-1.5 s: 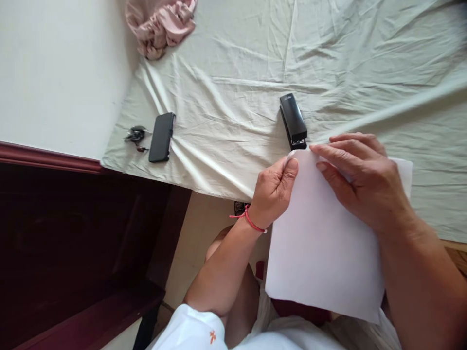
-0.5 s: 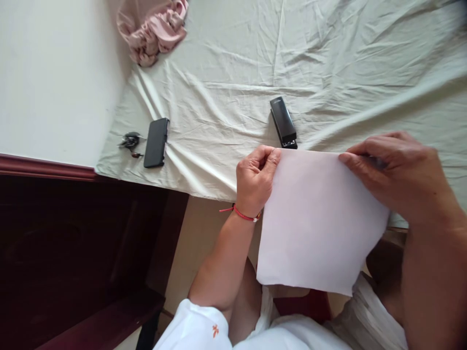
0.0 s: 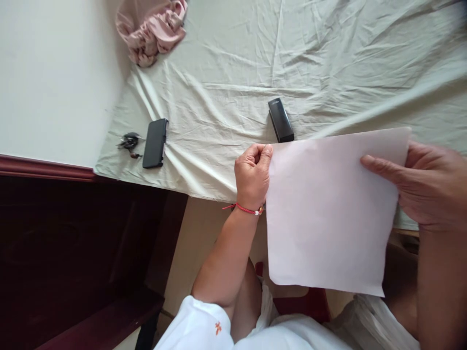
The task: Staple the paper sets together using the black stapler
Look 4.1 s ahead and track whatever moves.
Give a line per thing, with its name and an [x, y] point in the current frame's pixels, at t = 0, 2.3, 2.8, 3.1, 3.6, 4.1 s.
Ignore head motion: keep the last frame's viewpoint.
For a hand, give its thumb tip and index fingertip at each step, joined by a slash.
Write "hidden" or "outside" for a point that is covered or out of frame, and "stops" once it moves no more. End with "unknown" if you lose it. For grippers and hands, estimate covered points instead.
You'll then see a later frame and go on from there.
stack of white paper sheets: [332, 209] [344, 192] [364, 186] [387, 180] [361, 171] [345, 171]
left hand: [273, 145]/[271, 161] [269, 151]/[296, 137] [281, 156]/[296, 129] [276, 156]/[279, 153] [292, 160]/[297, 155] [277, 148]/[280, 150]
right hand: [363, 160]/[356, 150] [381, 151]/[384, 139] unknown

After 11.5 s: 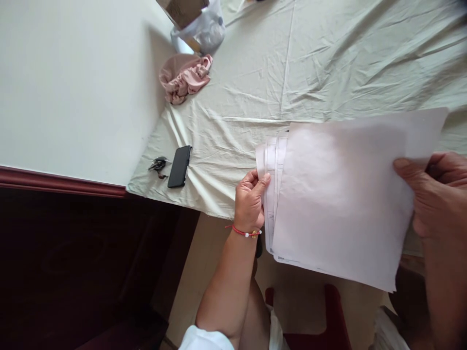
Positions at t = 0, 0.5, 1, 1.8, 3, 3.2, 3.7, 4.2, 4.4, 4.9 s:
stack of white paper sheets: [344, 196] [342, 197] [335, 198] [333, 203] [333, 204] [333, 208] [332, 207] [325, 190] [339, 174] [277, 139]
left hand: [274, 173]/[265, 171] [275, 173]/[266, 178] [276, 170]/[276, 168] [278, 172]/[281, 170] [278, 177]/[283, 172] [275, 176]/[283, 173] [278, 179]/[287, 173] [263, 175]/[271, 166] [290, 192]/[296, 185] [256, 186]/[251, 179]
right hand: [393, 161]/[400, 156] [390, 161]/[396, 160] [381, 163]/[386, 160] [379, 165]/[383, 160] [381, 167]/[383, 161] [378, 167]/[380, 162] [374, 170]/[372, 166] [372, 182]/[361, 172] [392, 169]/[387, 153] [374, 189]/[392, 165]

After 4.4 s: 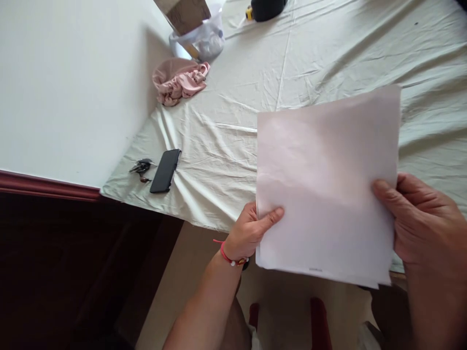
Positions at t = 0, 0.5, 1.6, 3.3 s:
stack of white paper sheets: [327, 190] [269, 153] [257, 134] [301, 187]
left hand: [279, 206]/[286, 198] [245, 200]/[241, 192] [238, 221]/[212, 200] [261, 184]/[264, 182]
right hand: [374, 188]/[369, 172] [359, 207]/[374, 186] [342, 230]/[343, 219] [382, 190]/[348, 174]

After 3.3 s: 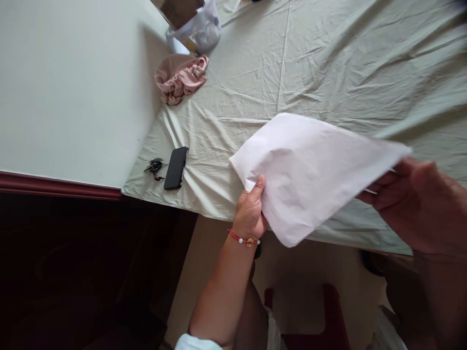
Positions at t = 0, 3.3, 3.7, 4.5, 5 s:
stack of white paper sheets: [306, 173] [370, 248] [373, 257] [379, 255] [386, 242]
left hand: [266, 173]/[270, 171] [281, 182]/[279, 180] [281, 177]/[281, 176] [285, 174]/[282, 154] [288, 177]/[272, 152]
right hand: [395, 169]/[357, 156] [382, 187]/[391, 204] unknown

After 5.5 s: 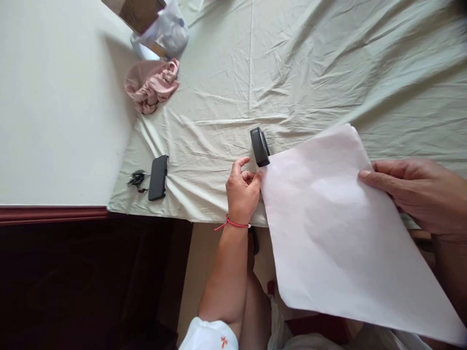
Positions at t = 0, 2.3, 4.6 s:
stack of white paper sheets: [344, 226] [358, 202] [342, 205]
left hand: [261, 172]/[251, 160] [284, 239]/[296, 224] unknown
right hand: [356, 179]/[348, 183] [399, 163]/[400, 169] [375, 165]/[384, 178]

